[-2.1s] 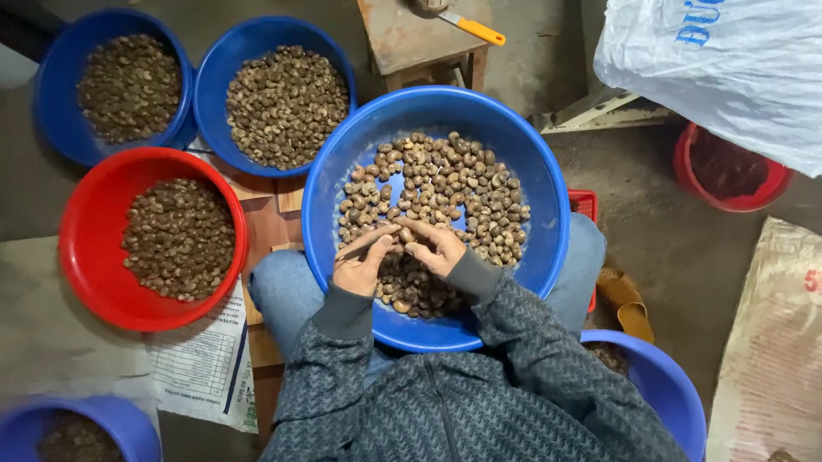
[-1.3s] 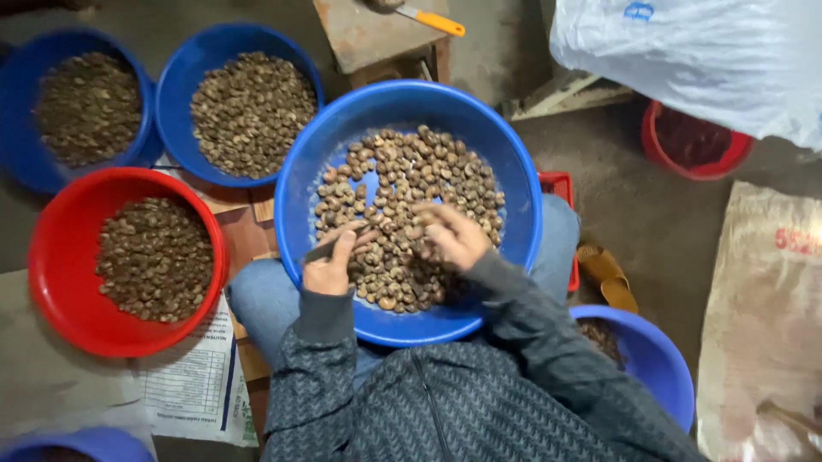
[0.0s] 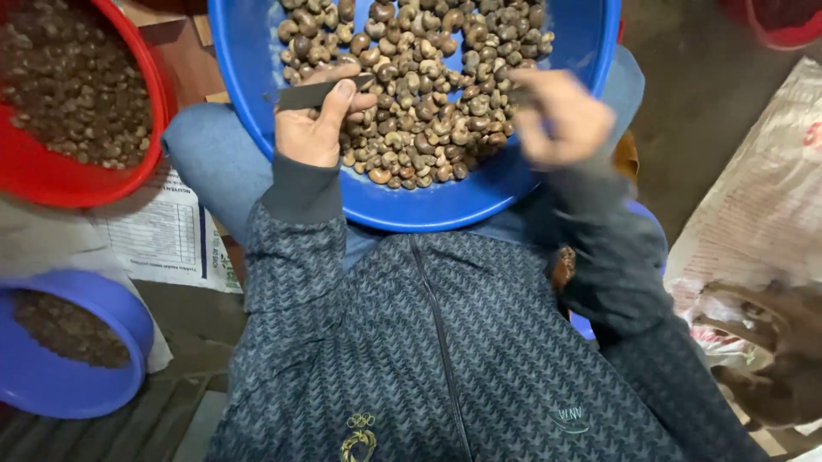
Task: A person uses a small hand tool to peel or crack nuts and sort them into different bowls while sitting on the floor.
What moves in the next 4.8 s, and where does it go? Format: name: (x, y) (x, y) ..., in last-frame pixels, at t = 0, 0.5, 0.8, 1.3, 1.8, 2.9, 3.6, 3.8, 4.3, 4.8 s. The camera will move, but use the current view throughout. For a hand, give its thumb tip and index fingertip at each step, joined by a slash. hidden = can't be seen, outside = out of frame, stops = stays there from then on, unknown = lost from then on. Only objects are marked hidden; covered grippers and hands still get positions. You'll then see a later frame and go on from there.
small dark knife blade: (321, 92) (319, 95) (320, 96) (328, 105) (329, 105) (320, 100) (330, 104) (331, 101) (328, 108) (320, 114)
cashew nut: hidden hidden (414, 78) (380, 84) (379, 92) (634, 113) hidden hidden hidden hidden
left hand: (347, 87)/(351, 68) (348, 89)/(351, 73) (348, 89)/(353, 70) (363, 99)/(373, 82) (365, 99)/(373, 82) (348, 91)/(352, 75) (363, 100)/(364, 82) (359, 97)/(363, 82) (353, 103)/(357, 86) (356, 105)/(361, 87)
right hand: (526, 103)/(515, 72) (443, 99)/(432, 80) (409, 87)/(416, 71) (390, 89)/(376, 62) (389, 96)/(383, 62) (631, 125)/(646, 100) (632, 184)/(649, 172) (590, 97)/(594, 75) (469, 54)/(467, 31) (390, 89)/(377, 69)

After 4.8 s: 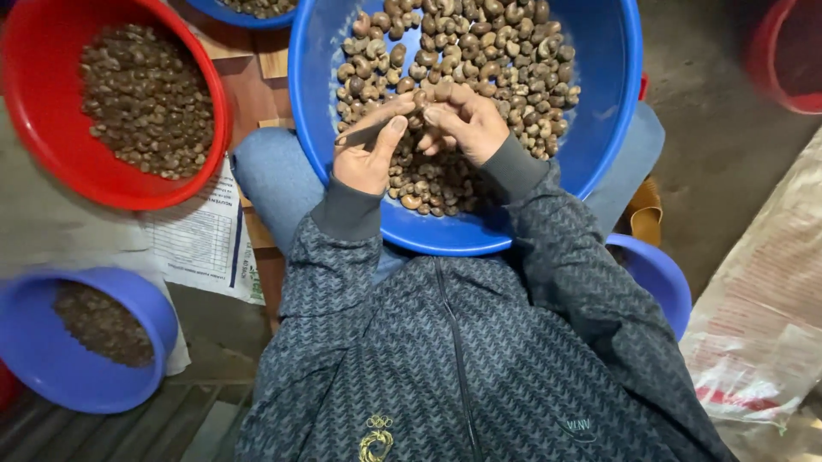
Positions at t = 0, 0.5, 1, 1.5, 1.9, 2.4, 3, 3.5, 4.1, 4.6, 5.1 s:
small dark knife blade: (370, 131) (372, 133) (374, 134) (377, 140) (373, 136) (369, 124) (377, 112) (364, 112) (367, 114) (375, 118) (376, 124)
cashew nut: (423, 101) (423, 111) (420, 113) (433, 116) (424, 106) (440, 97) hidden hidden hidden hidden hidden
cashew nut: hidden hidden hidden hidden hidden hidden hidden hidden hidden (458, 126) (425, 102)
left hand: (402, 125)/(408, 110) (407, 125)/(413, 110) (409, 123)/(416, 107) (414, 123)/(425, 108) (410, 126)/(416, 111) (396, 116)/(400, 102) (402, 104)/(405, 93) (385, 102)/(393, 91) (394, 111)/(400, 96) (403, 114)/(409, 98) (410, 118)/(417, 107)
right hand: (432, 115)/(421, 97) (433, 116)/(421, 106) (427, 122)/(423, 111) (447, 105)/(432, 112) (436, 112)/(432, 100) (443, 111)/(438, 88) (632, 259)/(641, 261) (593, 150)/(605, 127) (479, 140)/(487, 125) (456, 140)/(464, 132) (436, 111)/(429, 87)

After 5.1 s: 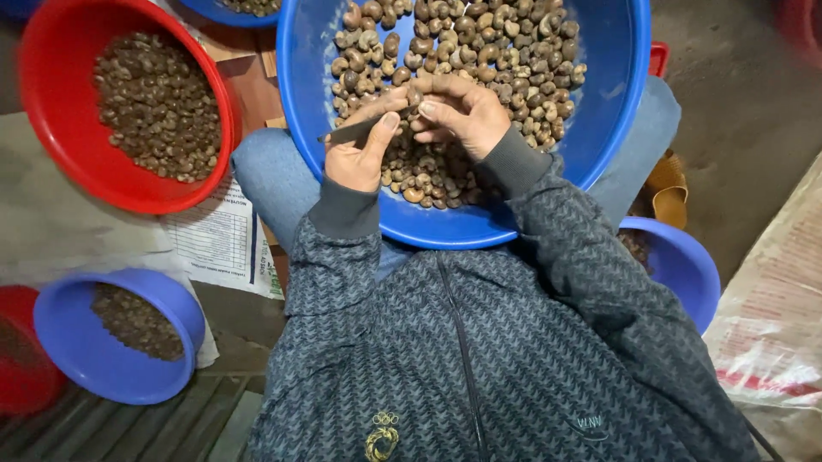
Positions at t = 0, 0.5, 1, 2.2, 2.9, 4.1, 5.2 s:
right hand: (426, 109)/(418, 83) (420, 122)/(414, 87) (430, 119)/(436, 86) (424, 122)/(415, 86) (424, 124)/(415, 89) (430, 115)/(426, 85) (429, 117)/(421, 87)

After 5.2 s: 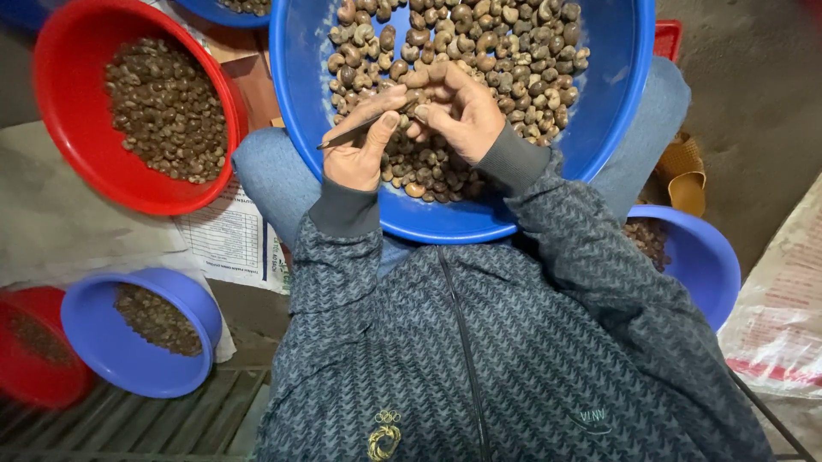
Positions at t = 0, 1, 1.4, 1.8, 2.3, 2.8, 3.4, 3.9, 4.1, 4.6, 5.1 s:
cashew nut: (415, 100) (494, 28) (539, 59) hidden hidden hidden hidden hidden hidden hidden hidden
cashew nut: hidden hidden hidden hidden hidden hidden (428, 104) (419, 110) (416, 107) (412, 110) (413, 113)
left hand: (398, 121)/(401, 102) (379, 108)/(382, 94) (380, 110)/(382, 95) (387, 111)/(389, 98) (390, 112)/(392, 98) (392, 111)/(398, 104) (381, 110)/(391, 96) (401, 119)/(404, 111) (403, 123)/(406, 113) (387, 113)/(392, 102) (398, 120)/(401, 110)
right hand: (422, 111)/(412, 80) (494, 43)/(500, 20) (540, 66)/(546, 55) (687, 158)/(698, 157) (661, 213)/(680, 213) (489, 155)/(489, 136) (440, 113)/(435, 97) (424, 121)/(425, 87) stops

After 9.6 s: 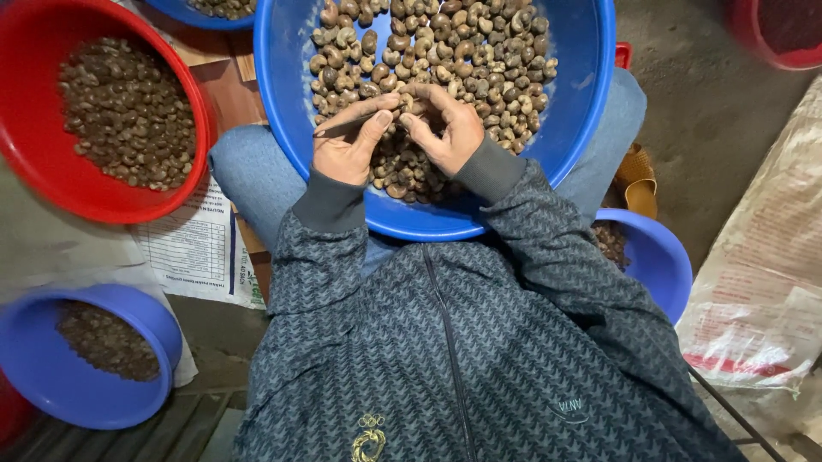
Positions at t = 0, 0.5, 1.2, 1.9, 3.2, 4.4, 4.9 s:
small dark knife blade: (351, 126) (351, 124) (360, 121) (348, 123) (335, 114) (350, 122) (350, 129)
left hand: (387, 118)/(390, 103) (386, 116)/(389, 102) (388, 113)/(393, 103) (383, 113)/(388, 100) (362, 101)/(369, 89) (381, 115)/(387, 99) (386, 122)/(391, 109)
right hand: (409, 121)/(410, 89) (408, 121)/(408, 90) (406, 123)/(403, 96) (408, 119)/(406, 86) (416, 110)/(415, 77) (415, 119)/(414, 106) (414, 125)/(405, 91)

